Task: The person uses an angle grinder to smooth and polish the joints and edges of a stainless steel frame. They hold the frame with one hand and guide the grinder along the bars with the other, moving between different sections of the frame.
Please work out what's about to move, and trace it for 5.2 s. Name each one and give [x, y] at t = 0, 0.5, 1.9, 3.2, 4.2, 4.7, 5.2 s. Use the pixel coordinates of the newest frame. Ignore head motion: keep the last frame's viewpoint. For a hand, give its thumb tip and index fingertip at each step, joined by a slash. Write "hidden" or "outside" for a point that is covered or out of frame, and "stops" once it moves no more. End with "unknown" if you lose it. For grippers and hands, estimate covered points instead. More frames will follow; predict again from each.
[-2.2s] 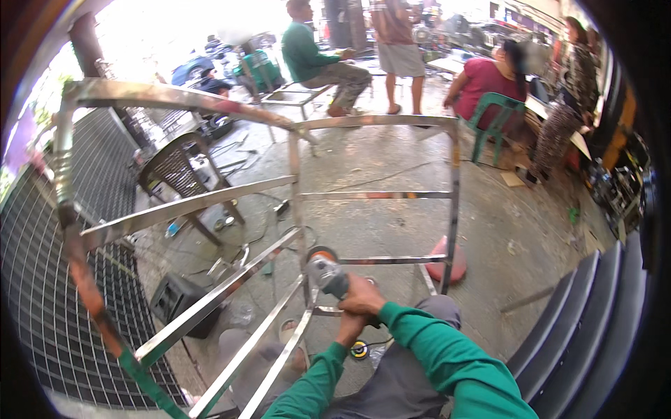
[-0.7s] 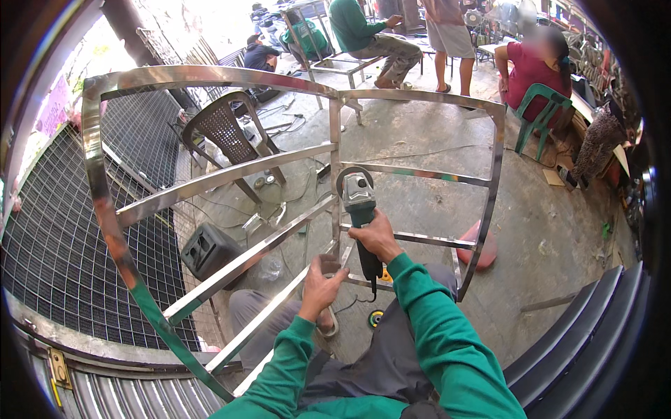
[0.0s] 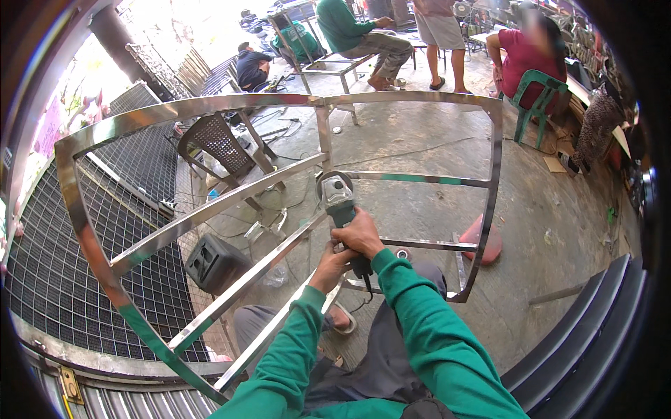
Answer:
angle grinder: [343, 215] [326, 212] [330, 214] [328, 213] [327, 208] [326, 211] [330, 216]
right hand: [333, 232]/[345, 214] [317, 229]/[329, 211] [320, 231]/[332, 216] [322, 232]/[336, 215] [318, 226]/[333, 209] [320, 228]/[334, 212] [323, 233]/[336, 217]

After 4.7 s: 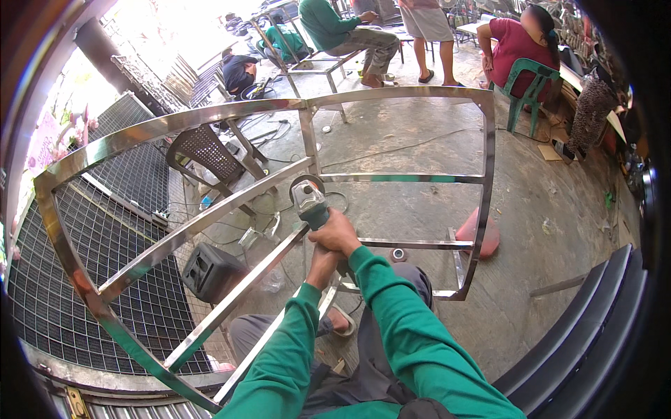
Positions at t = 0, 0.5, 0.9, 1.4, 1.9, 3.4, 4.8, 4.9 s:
left hand: [345, 247]/[339, 233] [349, 255]/[343, 240] [352, 260]/[341, 239] [346, 253]/[328, 232] [346, 249]/[331, 229] [342, 248]/[335, 233] [348, 267]/[343, 250] [350, 264]/[342, 248]

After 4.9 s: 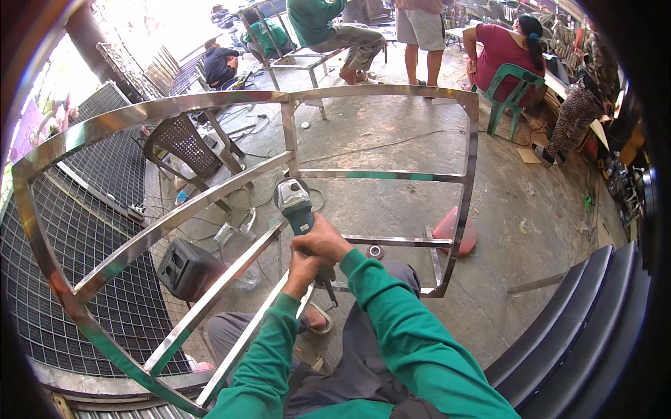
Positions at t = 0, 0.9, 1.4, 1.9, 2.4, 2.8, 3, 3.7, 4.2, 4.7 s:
left hand: [329, 261]/[321, 244] [319, 257]/[304, 238] [315, 255]/[310, 241] [319, 257]/[315, 244] [320, 248]/[322, 238] [322, 266]/[328, 252] [324, 264]/[326, 242] [328, 259]/[307, 233] [325, 262]/[309, 239] [323, 258]/[315, 241]
right hand: [293, 241]/[301, 224] [284, 234]/[292, 218] [283, 232]/[289, 215] [286, 237]/[298, 218] [293, 238]/[311, 218] [294, 239]/[305, 226] [293, 238]/[304, 220] [288, 236]/[300, 219] stops

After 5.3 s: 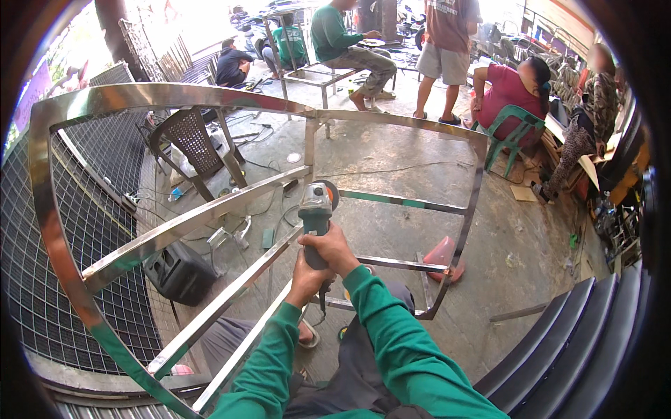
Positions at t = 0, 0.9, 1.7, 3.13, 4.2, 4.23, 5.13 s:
angle grinder: [316, 221] [306, 225] stops
left hand: [335, 270]/[323, 248] [329, 273]/[317, 249] [326, 277]/[318, 259] [320, 275]/[308, 253] stops
right hand: [299, 240]/[309, 227] [292, 241]/[304, 227] stops

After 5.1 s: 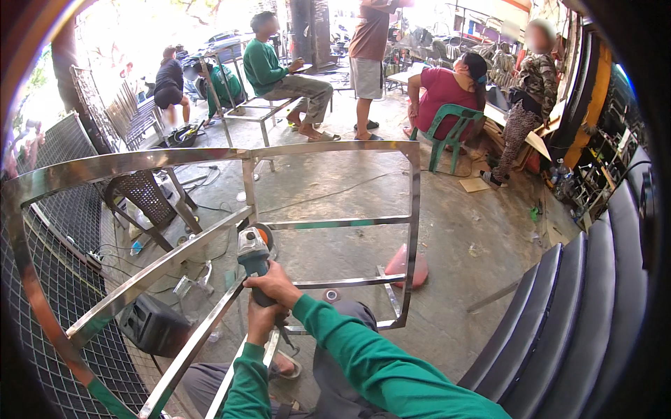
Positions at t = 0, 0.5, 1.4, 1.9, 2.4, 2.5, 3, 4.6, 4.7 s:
left hand: [285, 306]/[270, 287] [287, 307]/[276, 292] [290, 304]/[277, 287] [287, 306]/[276, 290] [288, 305]/[274, 291] [289, 304]/[276, 289] [287, 304]/[277, 289] [291, 293]/[262, 273] [291, 293]/[262, 273]

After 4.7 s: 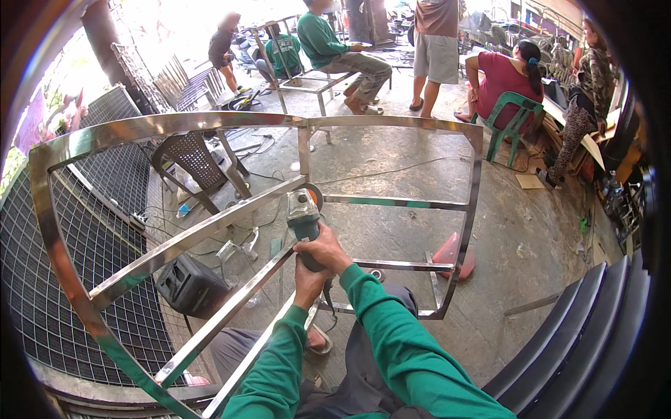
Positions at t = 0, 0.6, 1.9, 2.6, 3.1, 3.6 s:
left hand: [336, 269]/[310, 245] [336, 269]/[310, 246] [337, 269]/[314, 250] [333, 267]/[314, 247] [337, 265]/[322, 251] [333, 264]/[316, 248]

